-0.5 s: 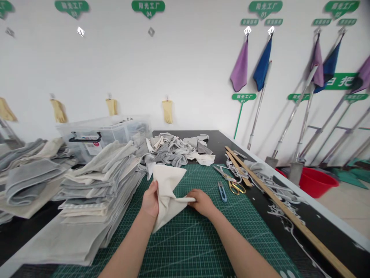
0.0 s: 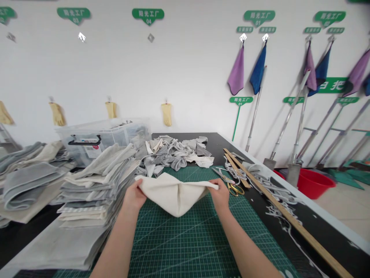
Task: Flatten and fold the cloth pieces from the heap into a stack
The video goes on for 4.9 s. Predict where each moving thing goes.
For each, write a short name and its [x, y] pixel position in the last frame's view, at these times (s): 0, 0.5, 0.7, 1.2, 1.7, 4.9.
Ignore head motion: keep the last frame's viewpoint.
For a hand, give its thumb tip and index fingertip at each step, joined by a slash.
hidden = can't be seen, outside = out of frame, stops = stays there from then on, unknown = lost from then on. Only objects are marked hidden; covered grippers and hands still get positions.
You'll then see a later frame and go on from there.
cream knit cloth piece: [178, 194] [158, 229] [169, 231] [180, 218] [185, 215] [183, 229]
left hand: [144, 181]/[145, 175] [140, 183]/[137, 187] [160, 193]/[157, 200] [156, 180]/[154, 176] [150, 178]/[143, 183] [160, 202]/[163, 200]
right hand: [209, 185]/[210, 184] [190, 200]/[184, 188] [187, 217]/[182, 182] [199, 196]/[196, 186] [214, 180]/[224, 186] [203, 205]/[199, 201]

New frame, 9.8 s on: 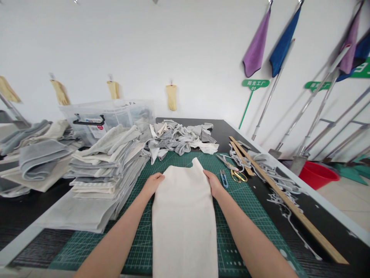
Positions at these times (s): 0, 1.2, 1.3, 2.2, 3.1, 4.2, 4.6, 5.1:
cream knit cloth piece: [184, 220] [181, 215] [181, 216] [181, 216] [181, 217] [182, 212] [176, 214] [180, 213]
left hand: [165, 177]/[164, 180] [167, 172]/[163, 172] [168, 174]/[165, 174] [168, 173]/[167, 174] [168, 173]/[167, 174] [160, 169]/[160, 167] [158, 167]/[153, 168] [164, 165]/[160, 167]
right hand: [203, 171]/[201, 173] [203, 173]/[205, 173] [202, 174]/[204, 173] [202, 174]/[202, 172] [202, 174]/[202, 172] [207, 172]/[208, 170] [203, 173]/[208, 173] [208, 169]/[212, 173]

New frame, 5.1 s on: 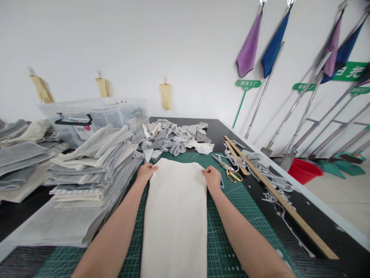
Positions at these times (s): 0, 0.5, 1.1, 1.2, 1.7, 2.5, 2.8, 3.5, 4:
cream knit cloth piece: [176, 218] [174, 218] [172, 228] [173, 231] [177, 232] [180, 227] [180, 228] [180, 239] [181, 242]
left hand: [158, 167]/[154, 169] [157, 168]/[154, 167] [165, 187]/[167, 189] [164, 189]/[167, 190] [160, 195]/[162, 193] [148, 200]/[147, 190] [143, 200]/[143, 189] [152, 231]/[145, 243] [160, 275]/[166, 243]
right hand: [204, 170]/[208, 174] [203, 173]/[203, 170] [200, 200]/[198, 196] [197, 208]/[193, 205] [198, 207]/[195, 204] [205, 209]/[209, 195] [208, 209]/[212, 202] [209, 244]/[218, 255] [213, 260]/[204, 249]

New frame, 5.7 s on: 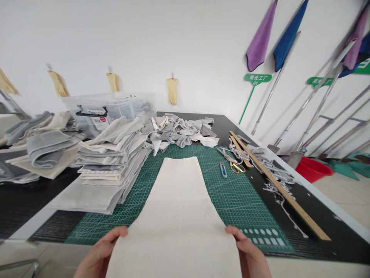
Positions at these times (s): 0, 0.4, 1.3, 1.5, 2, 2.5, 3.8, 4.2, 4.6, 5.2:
cream knit cloth piece: [177, 224] [178, 225] [177, 233] [179, 207] [178, 193] [178, 184] [181, 186] [183, 189] stops
left hand: [124, 239]/[126, 233] [137, 247]/[131, 242] [125, 243]/[129, 234] [143, 186]/[145, 185] [162, 187]/[167, 178] [162, 210]/[171, 206] [178, 197]/[179, 198] [153, 193]/[144, 185] [182, 225]/[189, 202] [179, 211]/[182, 210]
right hand: [234, 237]/[226, 230] [223, 246]/[223, 233] [234, 246]/[227, 245] [218, 188]/[216, 192] [195, 202]/[192, 188] [206, 188]/[198, 183] [194, 208]/[183, 211] [194, 215]/[186, 217] [188, 222]/[185, 214] [195, 212]/[190, 211]

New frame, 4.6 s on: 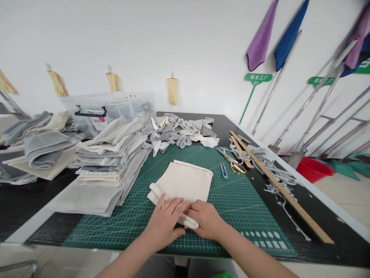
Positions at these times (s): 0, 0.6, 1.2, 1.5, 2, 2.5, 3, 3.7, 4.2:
cream knit cloth piece: [183, 190] [182, 190] [182, 194] [185, 205] [187, 210] [187, 207] [188, 198] [187, 193] [184, 182]
left hand: [182, 227]/[189, 204] [179, 213]/[182, 212] [156, 218]/[165, 214] [144, 226]/[156, 221] [150, 243]/[161, 244] [154, 234]/[164, 223] [163, 191]/[165, 182] [167, 184]/[168, 172] [180, 202]/[189, 185]
right hand: [188, 224]/[185, 216] [195, 214]/[190, 214] [206, 210]/[199, 209] [215, 224]/[207, 224] [210, 250]/[206, 242] [211, 220]/[213, 225] [209, 186]/[208, 181] [196, 186]/[197, 187] [188, 188]/[184, 185]

